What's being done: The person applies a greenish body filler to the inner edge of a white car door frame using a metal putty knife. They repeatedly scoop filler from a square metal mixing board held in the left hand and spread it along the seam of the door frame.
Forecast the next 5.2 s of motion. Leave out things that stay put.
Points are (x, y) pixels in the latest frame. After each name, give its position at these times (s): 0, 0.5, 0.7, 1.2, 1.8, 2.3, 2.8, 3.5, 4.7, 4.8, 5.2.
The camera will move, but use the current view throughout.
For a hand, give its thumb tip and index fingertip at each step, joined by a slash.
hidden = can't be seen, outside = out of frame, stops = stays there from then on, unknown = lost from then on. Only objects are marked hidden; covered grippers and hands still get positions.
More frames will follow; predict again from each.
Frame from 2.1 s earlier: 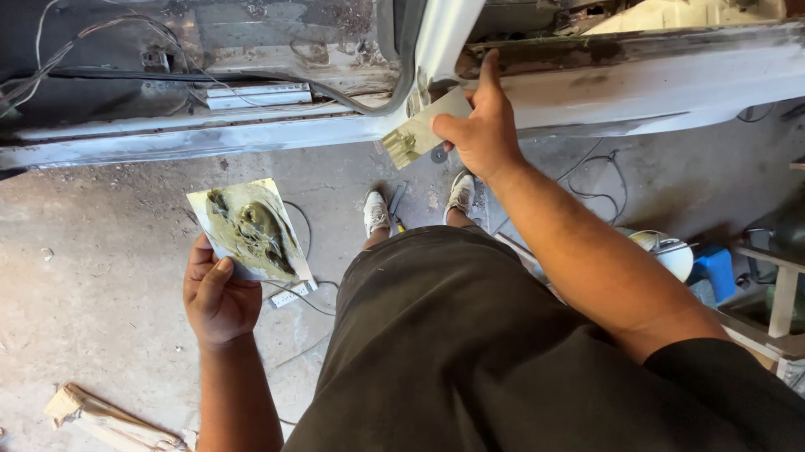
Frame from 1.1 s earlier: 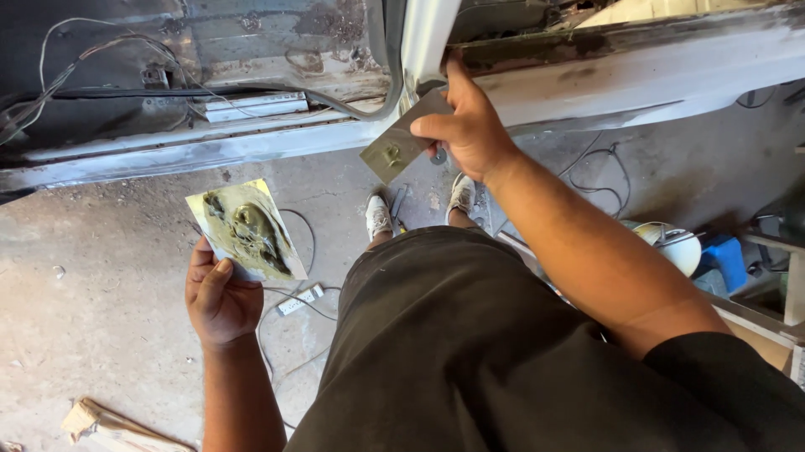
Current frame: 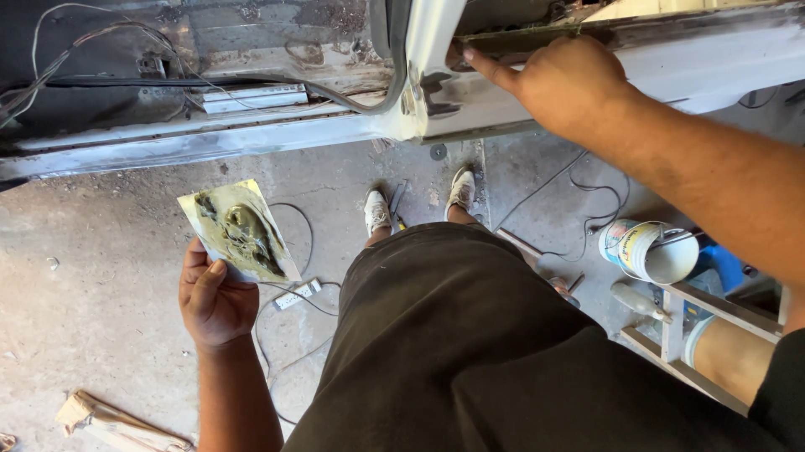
flat metal putty knife: hidden hidden hidden hidden hidden hidden (655, 71) (518, 58) (620, 46) (631, 44) (704, 32)
left hand: (218, 266)/(214, 230) (218, 267)/(212, 229) (218, 265)/(212, 228) (216, 263)/(211, 225) (221, 257)/(218, 219) (228, 253)/(224, 214) (220, 259)/(212, 220) (223, 262)/(218, 223) (229, 256)/(223, 215) stops
right hand: (551, 85)/(471, 55) (578, 56)/(484, 44) (587, 70)/(514, 42) (586, 69)/(481, 46) (506, 99)/(512, 58) (606, 97)/(554, 42) (656, 75)/outside (529, 48)/outside (630, 37)/(671, 5) (639, 36)/(679, 16) (714, 18)/outside

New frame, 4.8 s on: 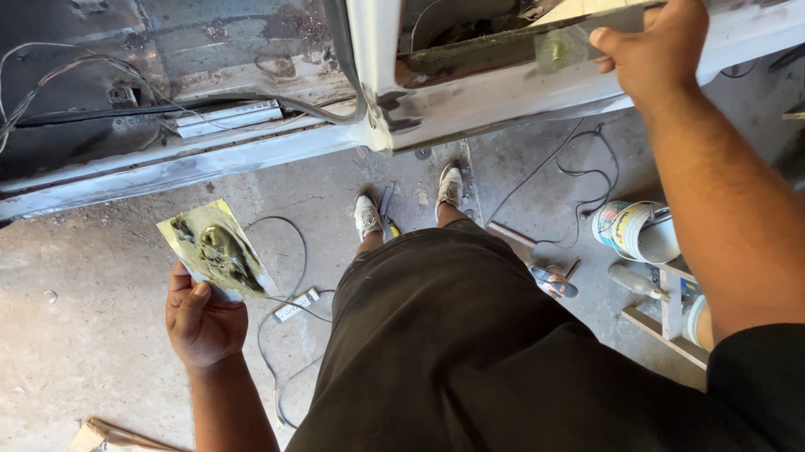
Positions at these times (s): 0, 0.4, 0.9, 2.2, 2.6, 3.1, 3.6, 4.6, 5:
square metal mixing board with green filler: (218, 251) (216, 251) (220, 245) (216, 251) (229, 251) (315, 240) (349, 212) (295, 248) (294, 225)
flat metal putty knife: (587, 39) (658, 22) (629, 45) (555, 149) (569, 129) (613, 114) (615, 35) outside outside
left hand: (203, 290)/(194, 251) (203, 289)/(192, 247) (204, 286)/(196, 243) (202, 291)/(190, 250) (229, 293)/(209, 251) (301, 287)/(280, 260) (310, 247)/(293, 218) (276, 287)/(258, 251) (270, 267)/(256, 230)
right hand: (595, 31)/(632, 8) (667, 7)/outside (639, 44)/(686, 6) (563, 150)/(591, 87) (579, 126)/(588, 53) (613, 117)/(607, 8) (624, 28)/outside outside outside

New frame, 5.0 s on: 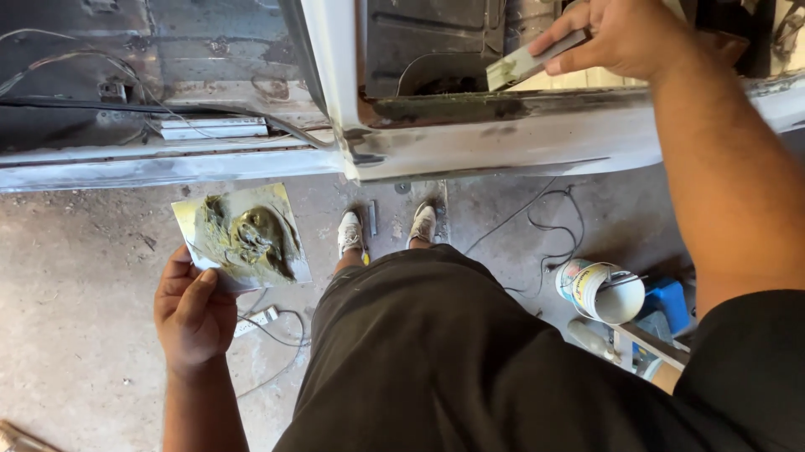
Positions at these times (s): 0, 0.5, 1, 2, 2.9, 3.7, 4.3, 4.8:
square metal mixing board with green filler: (241, 239) (225, 263) (219, 255) (206, 216) (192, 218) (180, 229) (183, 223) (182, 220)
flat metal putty knife: (533, 59) (496, 74) (570, 52) (428, 194) (406, 195) (363, 222) (468, 183) (560, 148)
left hand: (208, 276)/(203, 238) (201, 302)/(195, 267) (190, 294)/(184, 258) (170, 246)/(162, 217) (157, 253)/(156, 217) (146, 261)/(137, 233) (147, 258)/(144, 225) (145, 256)/(144, 219)
right hand: (548, 67)/(539, 49) (485, 62)/(483, 34) (555, 25)/(594, 32) (439, 155)/(490, 104) (405, 159)/(463, 95) (358, 189)/(379, 112) (450, 142)/(389, 106) (483, 134)/(478, 123)

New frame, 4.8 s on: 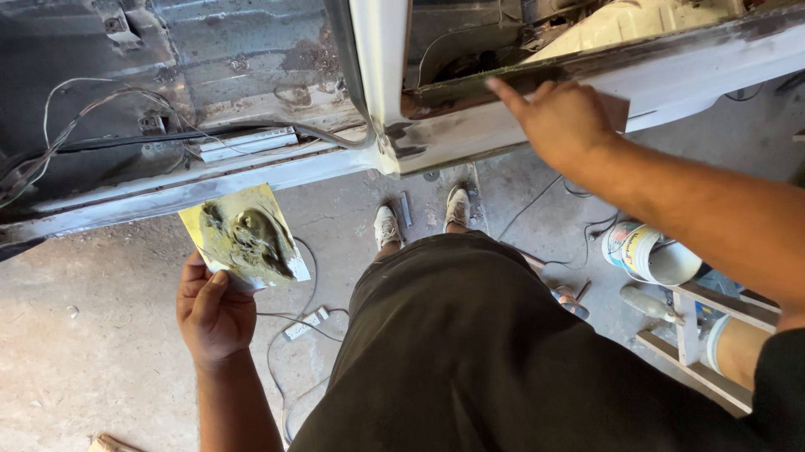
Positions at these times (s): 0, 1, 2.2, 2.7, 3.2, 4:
square metal mixing board with green filler: (245, 239) (255, 236) (291, 260) (267, 247) (334, 294) (330, 292)
flat metal putty knife: (611, 112) (625, 88) hidden (652, 86) hidden hidden
left hand: (219, 277)/(212, 242) (232, 276)/(223, 242) (270, 295)/(254, 267) (246, 288)/(235, 254) (325, 339)/(307, 306) (320, 333)/(306, 302)
right hand: (526, 110)/(517, 99) (589, 95)/(489, 78) (492, 112)/(440, 100) (617, 86)/(510, 69) (613, 102)/(552, 75) (637, 82)/(540, 65)

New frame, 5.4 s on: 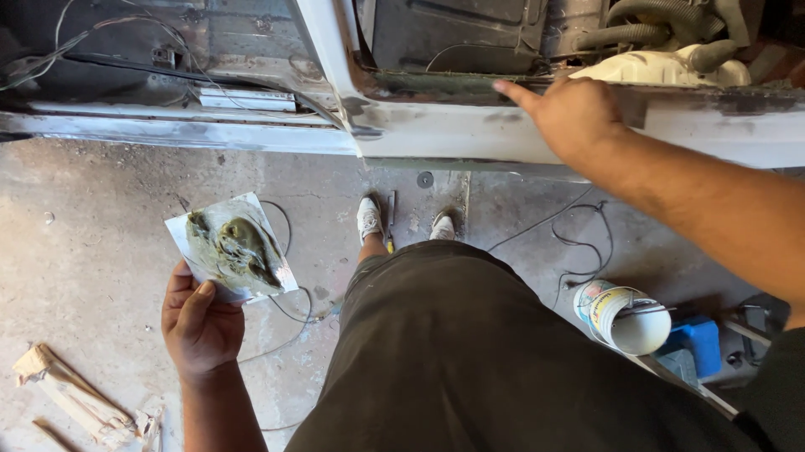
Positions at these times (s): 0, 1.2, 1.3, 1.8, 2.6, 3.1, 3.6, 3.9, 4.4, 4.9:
square metal mixing board with green filler: (231, 249) (330, 137) (330, 130) (337, 118) (324, 213) (309, 231) (307, 234) (307, 233) (276, 224) (241, 211)
flat metal putty knife: (631, 108) (458, 254) (458, 257) (488, 250) (615, 150) hidden hidden hidden (490, 165) (411, 170)
left hand: (207, 287)/(206, 253) (307, 187)/(286, 154) (309, 184)/(287, 151) (324, 176)/(302, 146) (302, 246)/(293, 225) (287, 264)/(279, 245) (284, 266)/(275, 249) (286, 266)/(277, 248) (253, 257)/(245, 238) (216, 243)/(209, 224)
right hand: (572, 106)/(503, 84) (447, 237)/(408, 164) (441, 237)/(403, 159) (467, 209)/(403, 158) (569, 135)/(546, 91) (563, 120)/(531, 78) (583, 107)/(515, 80) (597, 128)/(561, 87) (506, 140)/(543, 84) (424, 145)/(490, 84)

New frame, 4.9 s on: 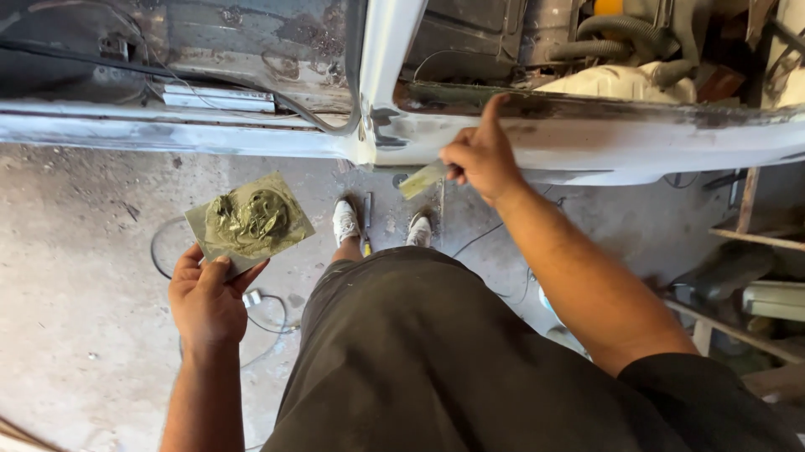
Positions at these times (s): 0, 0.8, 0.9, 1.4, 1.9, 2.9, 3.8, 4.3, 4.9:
square metal mixing board with green filler: (249, 225) (245, 241) (254, 246) (254, 254) (235, 254) (303, 289) (335, 286) (330, 290) (268, 264)
flat metal putty knife: (426, 177) (426, 204) (456, 185) (443, 158) (380, 181) hidden hidden hidden (468, 172)
left hand: (225, 261)/(213, 240) (220, 281)/(208, 262) (228, 288)/(221, 266) (230, 295)/(222, 276) (209, 298)/(199, 276) (284, 332)/(271, 310) (323, 326)/(302, 309) (317, 334)/(300, 313) (243, 308)/(231, 286)
right hand: (443, 154)/(503, 95) (443, 179)/(481, 114) (476, 161)/(530, 106) (472, 135)/(519, 91) (391, 150)/(455, 87) (438, 166)/(405, 99) unknown

